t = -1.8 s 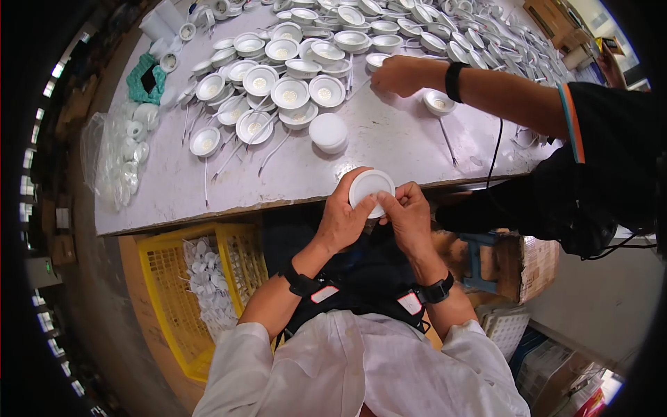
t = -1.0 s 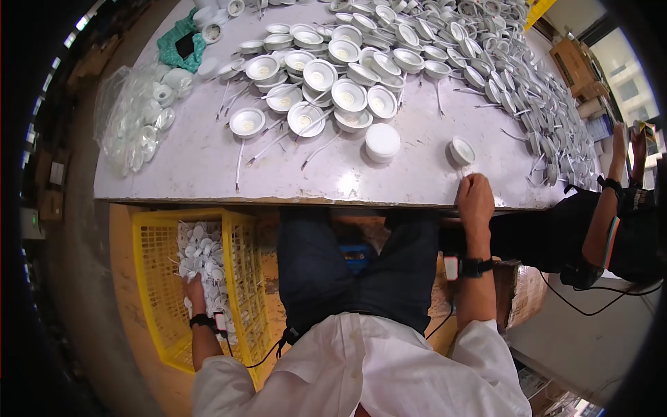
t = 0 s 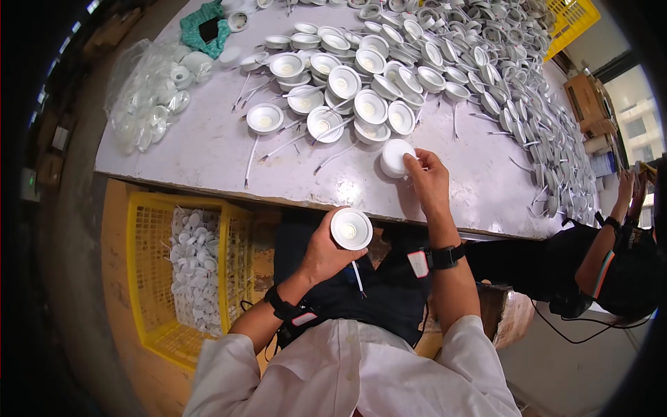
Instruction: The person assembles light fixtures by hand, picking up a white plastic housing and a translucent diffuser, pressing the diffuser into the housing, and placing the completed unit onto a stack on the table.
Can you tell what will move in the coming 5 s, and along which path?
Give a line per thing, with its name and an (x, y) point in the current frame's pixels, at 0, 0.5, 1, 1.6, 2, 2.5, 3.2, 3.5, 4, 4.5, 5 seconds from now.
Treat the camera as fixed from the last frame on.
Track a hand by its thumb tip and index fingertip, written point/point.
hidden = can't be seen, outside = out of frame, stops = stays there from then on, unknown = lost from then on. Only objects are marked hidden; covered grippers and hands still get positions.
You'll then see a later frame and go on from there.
white light housing with wire: (351, 228) (380, 234) (417, 232) (426, 233) (425, 237) (415, 238) (260, 224) (182, 246) hidden hidden hidden
translucent diffuser disc: (398, 155) (443, 180) (436, 230) (418, 231) (416, 234) (408, 234) (257, 221) (181, 245) hidden hidden hidden
translucent diffuser disc: hidden (399, 155) (399, 155) (399, 155) (399, 155) (399, 155) (399, 155) (401, 156) (436, 189) (438, 230) (441, 229)
left hand: (364, 250)/(349, 209) (386, 254)/(378, 212) (413, 251)/(411, 208) (422, 242)/(420, 211) (419, 240)/(420, 214) (414, 241)/(412, 214) (258, 235)/(251, 203) (184, 250)/(178, 240) (278, 247)/(281, 245) (434, 226)/(430, 237) (437, 227)/(436, 234)
right hand: (407, 157)/(413, 153) (449, 187)/(449, 185) (446, 229)/(441, 228) (424, 231)/(425, 230) (425, 233)/(431, 237) (416, 232)/(423, 238) (415, 162)/(420, 163) (418, 157)/(419, 160) (446, 189)/(440, 189) (445, 233)/(442, 229) (451, 229)/(444, 223)

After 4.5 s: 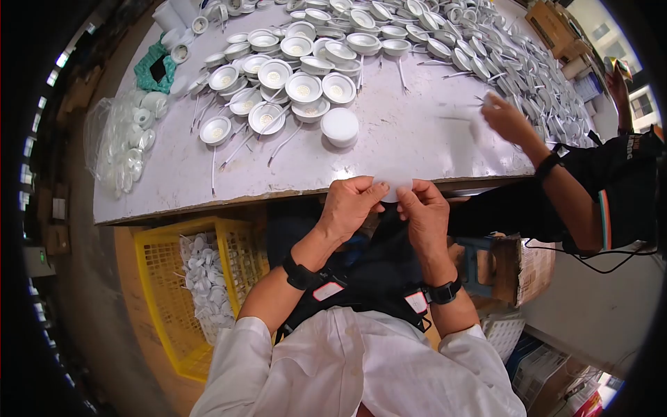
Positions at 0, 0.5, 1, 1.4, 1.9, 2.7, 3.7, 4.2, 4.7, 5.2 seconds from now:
white light housing with wire: hidden (469, 111) (469, 111) (471, 110) (463, 132) (393, 164) hidden hidden hidden hidden
translucent diffuser disc: (393, 186) (400, 184) (452, 177) (486, 161) (462, 133) (393, 162) hidden hidden hidden hidden
translucent diffuser disc: (340, 124) (340, 124) (340, 124) (340, 124) (340, 124) (340, 124) (359, 123) (372, 149) (410, 183) (447, 182)
left hand: (385, 182)/(387, 195) (394, 183)/(397, 191) (429, 147)/(425, 131) (471, 131)/(450, 97) (465, 148)/(454, 115) (392, 157)/(388, 143) (199, 299)/(193, 297) (329, 198)/(333, 193) (403, 180)/(406, 187) (434, 171)/(444, 162)
right hand: (403, 187)/(401, 184) (411, 181)/(404, 177) (456, 186)/(457, 180) (490, 162)/(487, 159) (470, 133)/(468, 130) (400, 162)/(401, 148) (369, 121)/(368, 117) (387, 151)/(382, 141) (421, 178)/(416, 173) (450, 192)/(454, 186)

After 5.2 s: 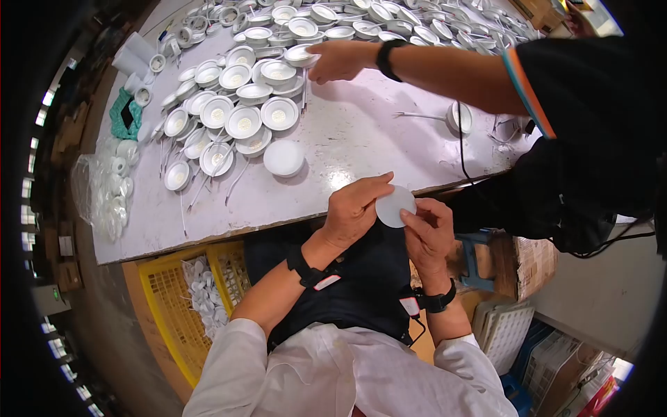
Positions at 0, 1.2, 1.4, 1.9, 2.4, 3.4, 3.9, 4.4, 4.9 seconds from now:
white light housing with wire: (459, 119) (466, 147) (434, 184) (353, 220) (302, 231) (195, 262) hidden hidden hidden
translucent diffuser disc: (395, 206) (476, 187) (454, 189) (365, 208) (323, 216) (223, 246) hidden hidden hidden
translucent diffuser disc: (282, 156) (282, 156) (282, 156) (282, 156) (282, 156) (282, 156) (296, 157) (322, 185) (372, 190)
left hand: (381, 194)/(389, 184) (465, 166)/(454, 131) (442, 206)/(425, 160) (371, 242)/(355, 186) (317, 227)/(311, 194) (216, 250)/(209, 232) (193, 312)/(190, 311) (276, 242)/(283, 235) (359, 195)/(365, 192)
right hand: (402, 216)/(402, 212) (481, 190)/(478, 185) (464, 190)/(461, 181) (377, 208)/(381, 192) (332, 216)/(338, 199) (289, 181)/(302, 166) (303, 157)/(307, 155) (332, 187)/(327, 184) (385, 195)/(378, 184)

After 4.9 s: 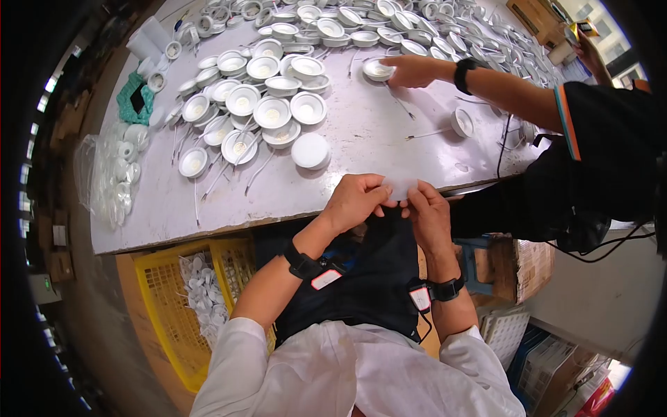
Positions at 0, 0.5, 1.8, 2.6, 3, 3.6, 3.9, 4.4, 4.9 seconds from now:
white light housing with wire: (462, 123) (462, 123) (360, 193) (329, 200) (293, 206) hidden hidden hidden hidden
translucent diffuser disc: (400, 185) (452, 175) (355, 198) (315, 206) (277, 211) hidden hidden hidden hidden
translucent diffuser disc: (310, 149) (310, 149) (310, 149) (310, 149) (310, 149) (318, 147) (340, 153) (374, 196) (415, 188)
left hand: (389, 188)/(394, 186) (432, 174)/(440, 154) (360, 220)/(344, 178) (314, 214)/(305, 187) (269, 215)/(266, 197) (191, 303)/(185, 301) (245, 267)/(250, 264) (367, 194)/(371, 197) (396, 194)/(406, 182)
right hand: (412, 189)/(404, 180) (458, 178)/(449, 174) (368, 199)/(365, 186) (326, 205)/(328, 197) (307, 194)/(310, 182) (326, 148)/(331, 139) (351, 154)/(350, 146) (387, 194)/(381, 182) (433, 183)/(418, 184)

